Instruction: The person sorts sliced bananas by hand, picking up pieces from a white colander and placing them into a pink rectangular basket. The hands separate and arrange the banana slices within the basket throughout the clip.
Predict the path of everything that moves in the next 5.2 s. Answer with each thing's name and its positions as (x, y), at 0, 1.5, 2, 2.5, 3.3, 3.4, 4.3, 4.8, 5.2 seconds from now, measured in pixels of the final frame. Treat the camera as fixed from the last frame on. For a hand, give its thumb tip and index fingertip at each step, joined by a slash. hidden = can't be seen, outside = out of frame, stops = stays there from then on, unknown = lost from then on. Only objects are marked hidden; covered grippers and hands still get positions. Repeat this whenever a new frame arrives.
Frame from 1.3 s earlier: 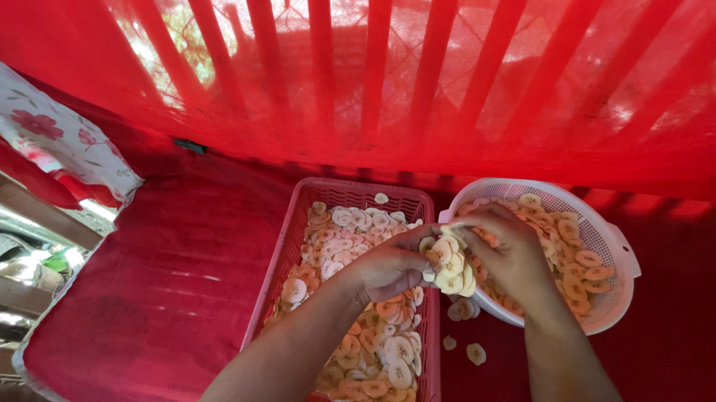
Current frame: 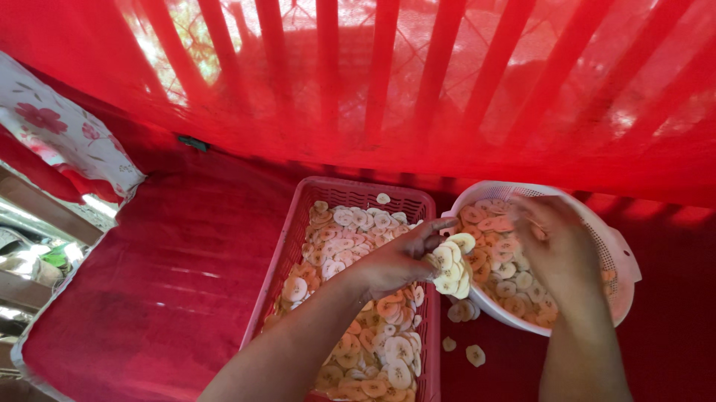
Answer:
bunch of banana slices: (452, 266) (432, 223) (427, 217) (432, 222) (439, 228) (438, 230) (451, 239) (436, 227) (438, 228)
left hand: (435, 275)/(457, 222) (407, 219)/(419, 201) (408, 227)/(413, 203) (409, 218)/(415, 202) (418, 227)/(427, 207) (422, 229)/(433, 209) (434, 244)/(445, 214) (437, 243)/(440, 208) (437, 243)/(440, 206)
right hand: (509, 217)/(508, 198) (497, 220)/(499, 206) (421, 251)/(422, 232) (466, 239)/(462, 219) (501, 214)/(498, 193) (460, 237)/(454, 218) (505, 215)/(506, 200) (443, 245)/(450, 223) (444, 245)/(448, 217)

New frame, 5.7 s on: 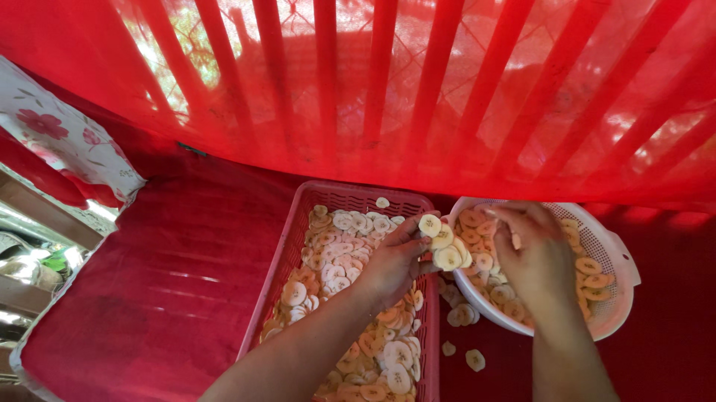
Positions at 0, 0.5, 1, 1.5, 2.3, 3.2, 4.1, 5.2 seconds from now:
bunch of banana slices: (445, 245) (441, 237) (435, 245) (440, 245) (443, 254) (440, 244) (447, 247) (423, 225)
left hand: (428, 239)/(440, 218) (437, 254)/(446, 233) (423, 240)/(436, 214) (429, 254)/(434, 211) (434, 241)/(444, 237) (441, 244)/(449, 232) (426, 233)/(436, 234) (424, 232)/(423, 208)
right hand: (498, 228)/(489, 210) (434, 244)/(444, 224) (446, 263)/(441, 248) (448, 250)/(444, 234) (449, 237)/(445, 222) (444, 233)/(448, 223) (477, 222)/(472, 208) (438, 243)/(439, 224)

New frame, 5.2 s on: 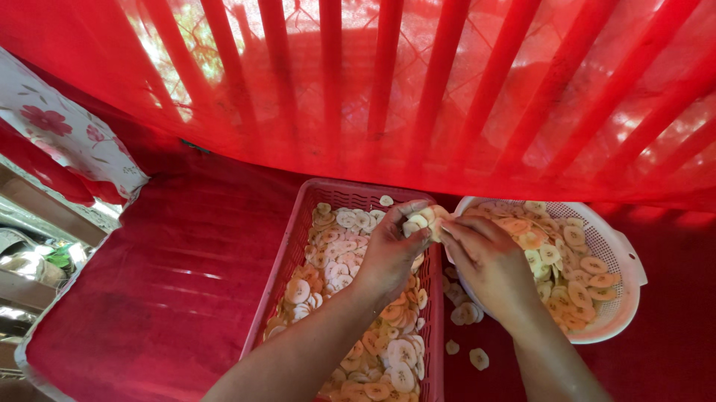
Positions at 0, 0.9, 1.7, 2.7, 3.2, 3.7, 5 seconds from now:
bunch of banana slices: (427, 223) (435, 231) (451, 255) (433, 233) (433, 227) (449, 243) (438, 225)
left hand: (428, 230)/(427, 206) (429, 232)/(430, 206) (445, 252)/(445, 214) (414, 217)/(427, 199) (413, 217)/(424, 197) (438, 233)/(447, 223) (430, 231)/(428, 204)
right hand: (443, 242)/(444, 222) (464, 238)/(455, 216) (460, 242)/(452, 222) (433, 260)/(437, 228) (438, 251)/(432, 237) (453, 232)/(450, 214) (450, 249)/(453, 227)

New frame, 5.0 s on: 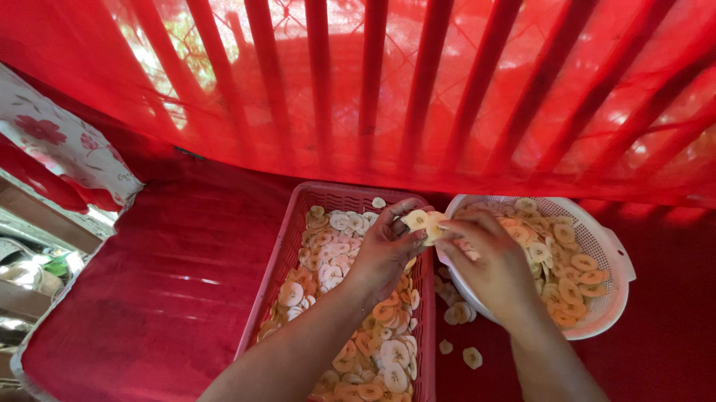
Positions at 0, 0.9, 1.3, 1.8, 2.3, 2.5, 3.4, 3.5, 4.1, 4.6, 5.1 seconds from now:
bunch of banana slices: (427, 226) (423, 228) (424, 227) (420, 228) (437, 242) (438, 253) (437, 248) stops
left hand: (420, 231)/(418, 205) (433, 240)/(424, 211) (421, 233)/(419, 209) (421, 232)/(422, 209) (429, 248)/(430, 212) (434, 260)/(434, 215) (427, 253)/(430, 208) (426, 253)/(430, 208) (423, 252)/(426, 209) (422, 239)/(425, 207) (424, 251)/(430, 208)
right hand: (439, 249)/(441, 227) (439, 233)/(438, 226) (488, 214)/(488, 204) (436, 251)/(434, 226) (468, 238)/(459, 216) (439, 248)/(436, 231) (453, 245)/(449, 218) (438, 249)/(433, 223) (439, 250)/(440, 238) (492, 219)/(491, 198) (437, 247)/(436, 225)

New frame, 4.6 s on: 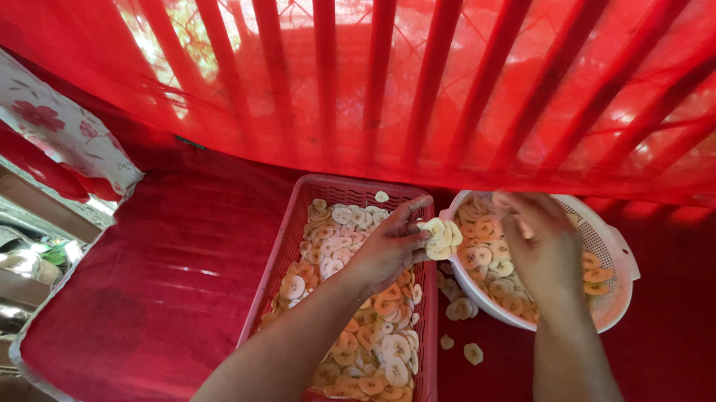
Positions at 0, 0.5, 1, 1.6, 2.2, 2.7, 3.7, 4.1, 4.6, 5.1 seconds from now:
bunch of banana slices: (440, 238) (436, 242) (437, 242) (438, 234) (435, 235) (441, 232) (432, 239) (442, 261) (432, 233) (449, 230)
left hand: (426, 233)/(429, 201) (429, 245)/(435, 202) (432, 239)/(435, 204) (427, 226)/(435, 208) (431, 232)/(434, 208) (434, 236)/(436, 213) (429, 238)/(423, 202) (440, 257)/(427, 192) (429, 235)/(417, 188) (436, 237)/(436, 208)
right hand: (499, 215)/(498, 193) (442, 242)/(442, 219) (484, 216)/(482, 203) (496, 224)/(492, 192) (457, 240)/(447, 219) (467, 229)/(463, 213) (469, 226)/(463, 209) (438, 248)/(437, 234) (484, 221)/(485, 211) (469, 226)/(465, 208)

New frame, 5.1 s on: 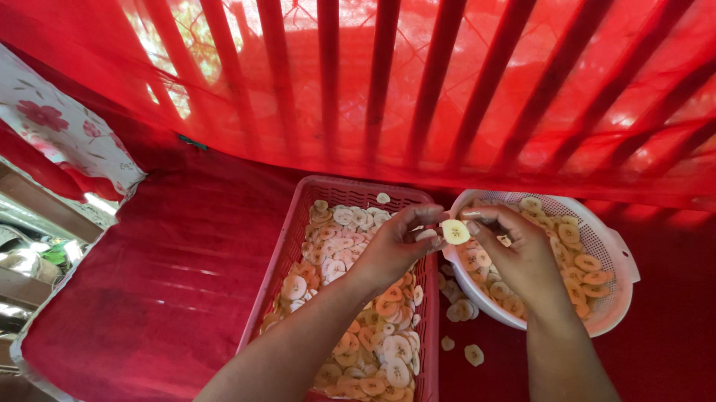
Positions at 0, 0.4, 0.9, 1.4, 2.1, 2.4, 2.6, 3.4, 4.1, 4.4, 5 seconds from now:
bunch of banana slices: (451, 232) (444, 230) (444, 237) (431, 241) hidden hidden hidden hidden hidden hidden hidden
small clump of banana slices: hidden hidden hidden hidden hidden hidden (395, 276) (442, 232) (436, 230) (427, 229) (442, 251)
left hand: (437, 239)/(438, 210) (433, 231)/(441, 218) (435, 235)/(438, 233) (408, 203)/(438, 201) (384, 322)/(407, 300) (391, 303)/(408, 293) (383, 280)/(406, 273) (438, 229)/(449, 219) (434, 227)/(441, 224) (435, 227)/(443, 231) (451, 256)/(447, 247)
right hand: (471, 229)/(467, 211) (471, 225)/(468, 213) (466, 240)/(463, 215) (452, 260)/(443, 230) (531, 211)/(535, 188) (540, 210)/(545, 190) (533, 212)/(535, 192) (467, 244)/(465, 226) (459, 241)/(457, 221) (525, 212)/(525, 200) (458, 242)/(459, 230)

